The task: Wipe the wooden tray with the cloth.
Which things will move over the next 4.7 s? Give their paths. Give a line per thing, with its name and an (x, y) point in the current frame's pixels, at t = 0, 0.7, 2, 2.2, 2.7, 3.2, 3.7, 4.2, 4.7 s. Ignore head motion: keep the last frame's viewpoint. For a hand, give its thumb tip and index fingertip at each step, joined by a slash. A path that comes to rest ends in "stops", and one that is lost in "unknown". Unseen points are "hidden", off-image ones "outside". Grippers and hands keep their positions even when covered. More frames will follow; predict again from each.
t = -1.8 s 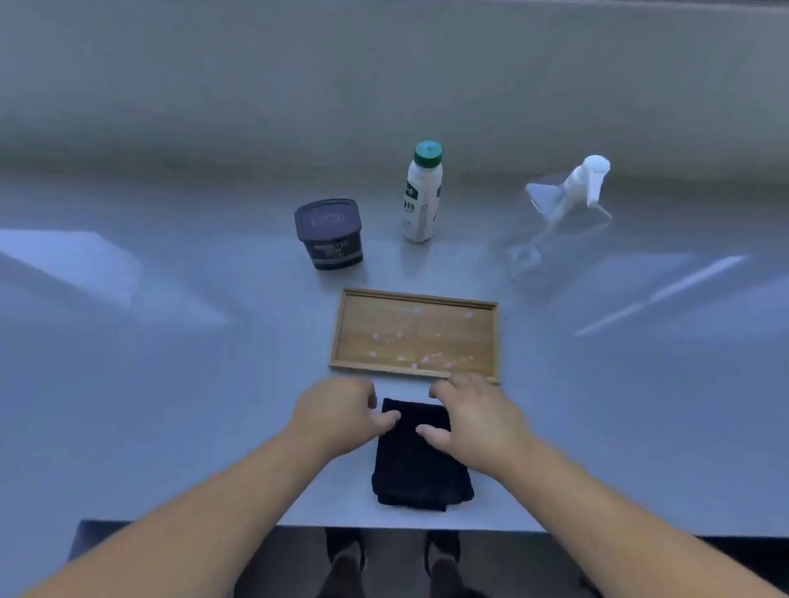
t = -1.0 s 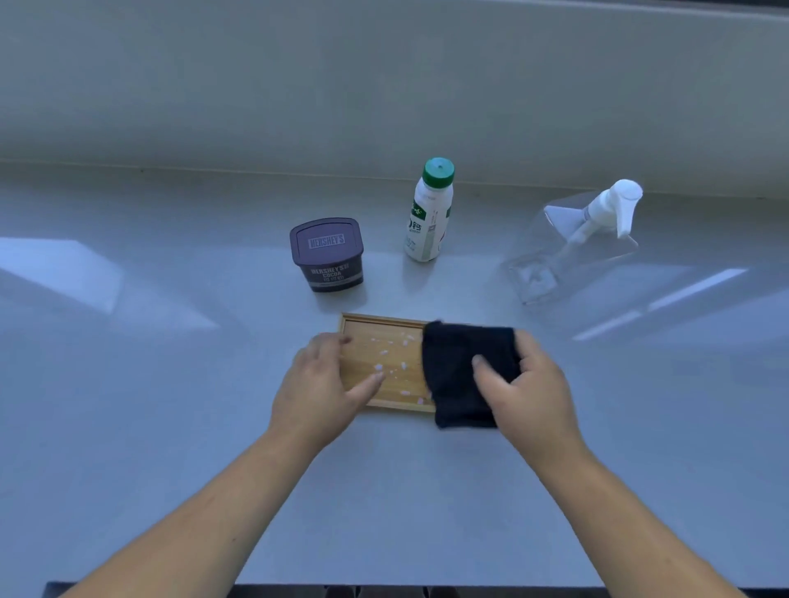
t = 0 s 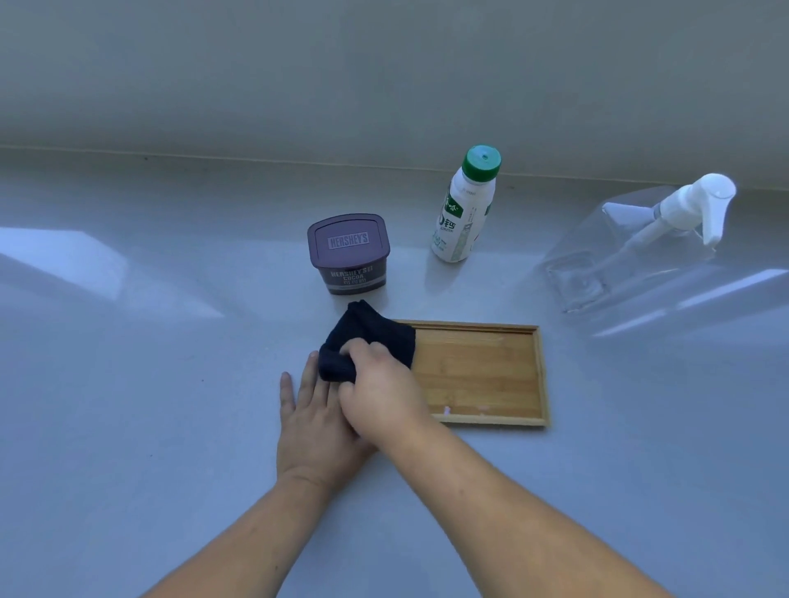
black cloth: (367, 343) (484, 374) (508, 349) (397, 334) (530, 361) (390, 347) (516, 361) (462, 435) (449, 516)
left hand: (377, 417)/(344, 366) (389, 408)/(347, 351) (387, 410)/(365, 363) (383, 406)/(361, 360) (386, 407)/(358, 368) (379, 406)/(351, 361) (389, 407)/(349, 355) (392, 396)/(383, 367) (419, 482)/(413, 469)
right hand: (351, 379)/(343, 355) (472, 412)/(464, 403) (480, 349)/(473, 345) (379, 352)/(371, 339) (510, 368)/(512, 373) (367, 377)/(364, 365) (507, 391)/(506, 392) (482, 405)/(448, 379) (481, 472)/(473, 467)

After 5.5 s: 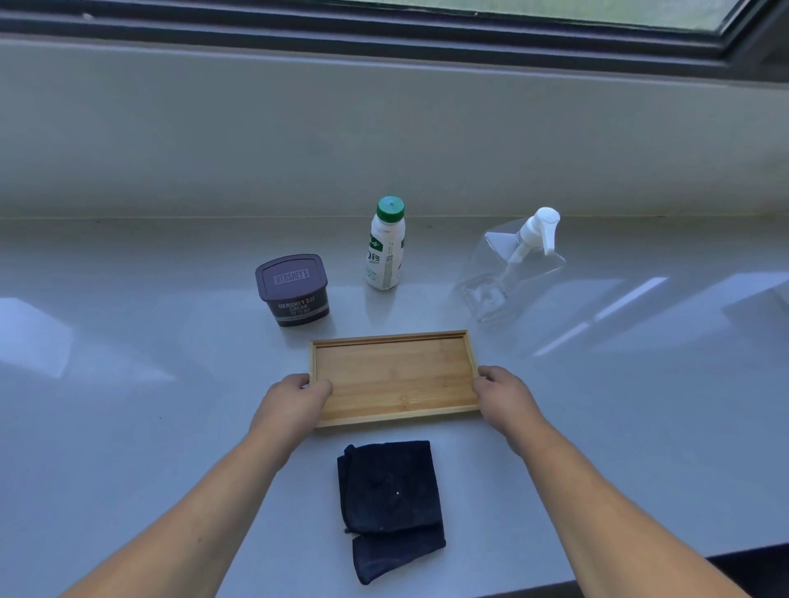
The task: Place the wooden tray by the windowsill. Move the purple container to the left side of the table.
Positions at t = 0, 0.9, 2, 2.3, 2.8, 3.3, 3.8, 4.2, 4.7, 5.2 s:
wooden tray: (394, 379) (634, 372) (603, 255) (584, 249) (574, 239) stops
left hand: (324, 384)/(318, 381) (571, 385)/(565, 385) (559, 264)/(527, 254) (542, 263)/(515, 257) (533, 252)/(508, 248) (531, 250)/(509, 247) (573, 246)/(538, 229) (615, 300)/(601, 299) (468, 336)/(438, 325) (311, 287)/(252, 232)
right hand: (481, 380)/(481, 367) (715, 380)/(694, 377) (664, 260)/(653, 255) (645, 250)/(636, 245) (631, 244)/(625, 237) (631, 241)/(624, 236) (641, 245)/(649, 232) (627, 291)/(625, 274) (500, 354)/(501, 334) (324, 291)/(347, 278)

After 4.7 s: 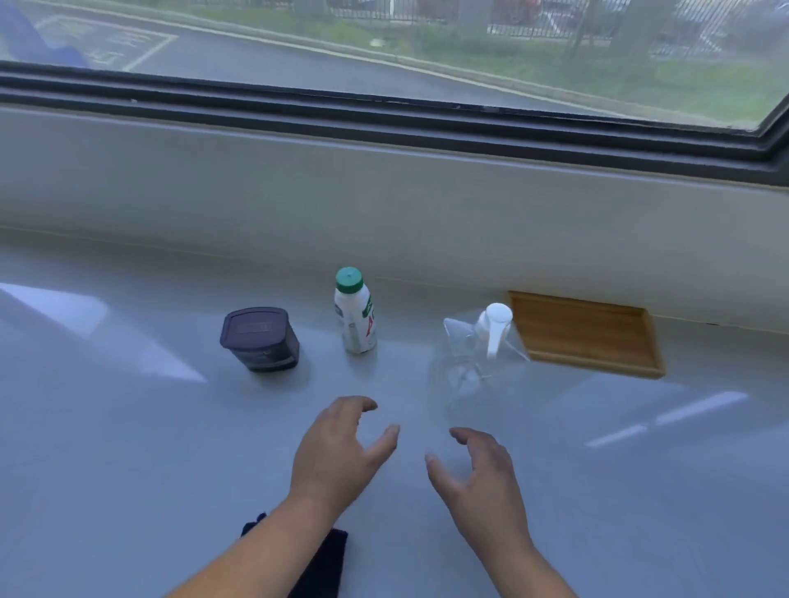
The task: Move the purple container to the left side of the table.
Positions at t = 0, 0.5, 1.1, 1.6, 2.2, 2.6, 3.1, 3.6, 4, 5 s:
purple container: (261, 339) (261, 339) (278, 339) (278, 341) (162, 367) outside outside outside outside outside
left hand: (395, 429)/(377, 407) (254, 344)/(221, 283) (270, 351)/(254, 295) (268, 348)/(257, 306) (144, 376)/(119, 334) outside outside unknown
right hand: (431, 457)/(449, 432) (260, 351)/(301, 339) (291, 325)/(292, 336) (302, 329)/(291, 344) (186, 351)/(176, 376) outside outside unknown

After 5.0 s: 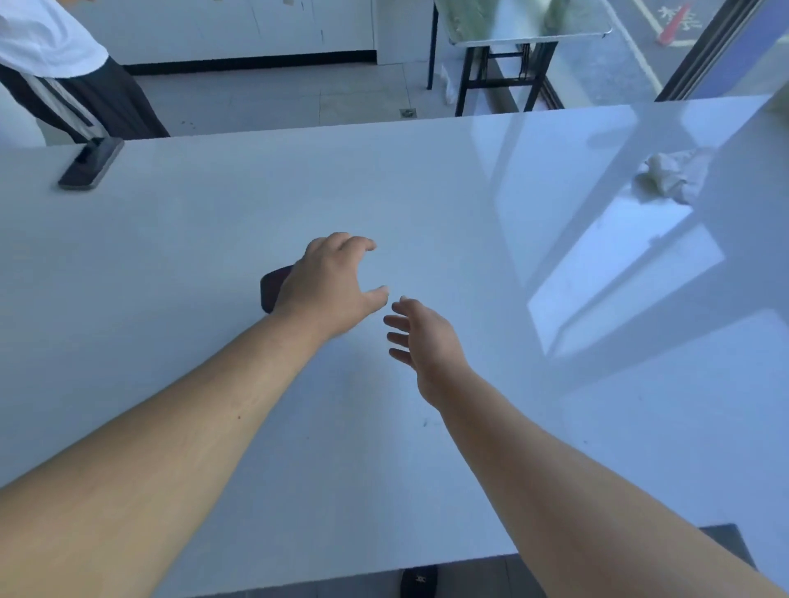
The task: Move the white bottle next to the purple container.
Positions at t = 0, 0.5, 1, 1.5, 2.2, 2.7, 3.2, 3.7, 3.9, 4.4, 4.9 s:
white bottle with green cap: outside outside outside outside outside outside (508, 283) (392, 266) (388, 265) stops
left hand: (384, 286)/(367, 243) outside outside outside outside outside (544, 291)/(512, 257) (410, 267)/(380, 248) (403, 266)/(376, 249) (426, 302)/(400, 285) outside
right hand: (402, 302)/(389, 310) outside outside outside outside outside (523, 307)/(509, 307) (407, 288)/(392, 292) (405, 289)/(388, 296) (474, 299)/(465, 301) outside

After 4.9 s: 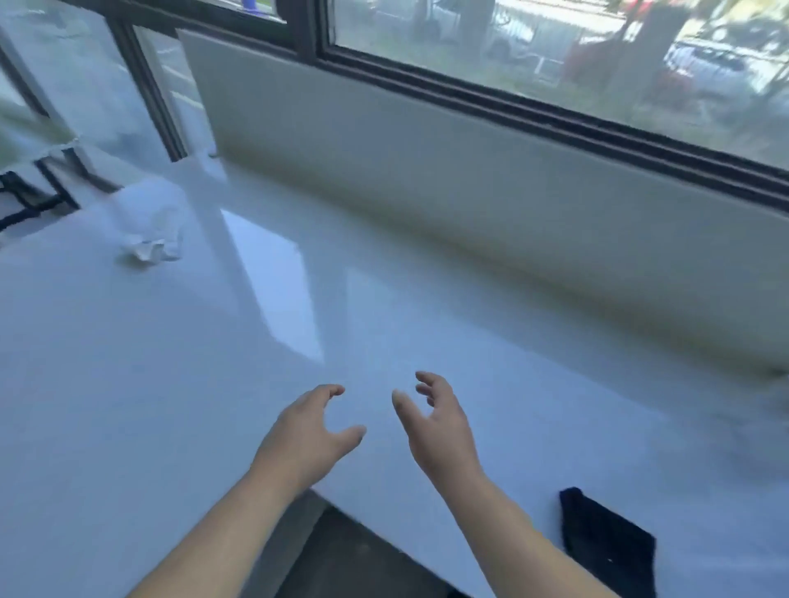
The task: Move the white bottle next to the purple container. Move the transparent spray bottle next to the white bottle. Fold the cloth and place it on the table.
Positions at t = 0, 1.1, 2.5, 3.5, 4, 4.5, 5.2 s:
transparent pump bottle: hidden (779, 413) outside outside outside outside outside
left hand: (364, 424)/(343, 383) outside outside outside outside outside outside
right hand: (399, 391)/(414, 370) outside (51, 412)/(69, 417) outside outside outside outside

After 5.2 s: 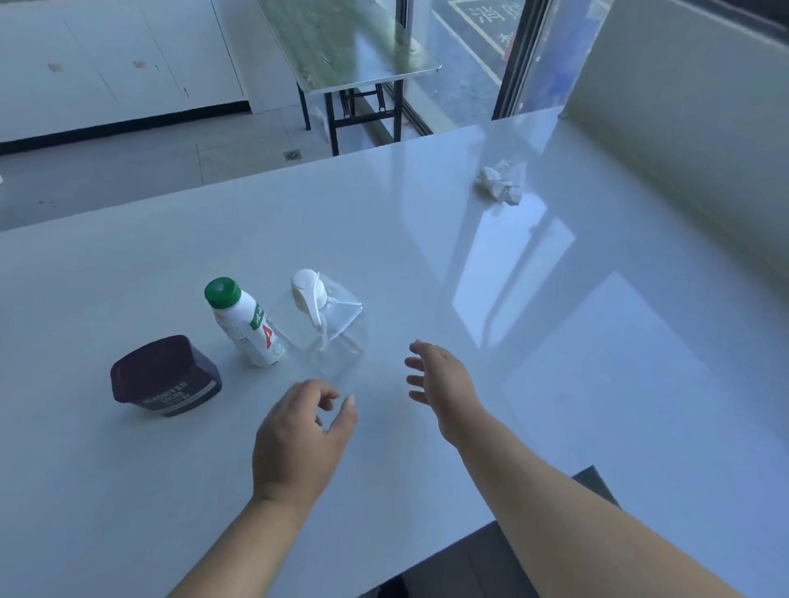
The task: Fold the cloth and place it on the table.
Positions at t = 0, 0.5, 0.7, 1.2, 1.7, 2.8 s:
left hand: (347, 399)/(333, 399) (659, 480)/(622, 417) outside outside outside outside
right hand: (417, 345)/(409, 352) (716, 448)/(715, 413) outside outside outside outside

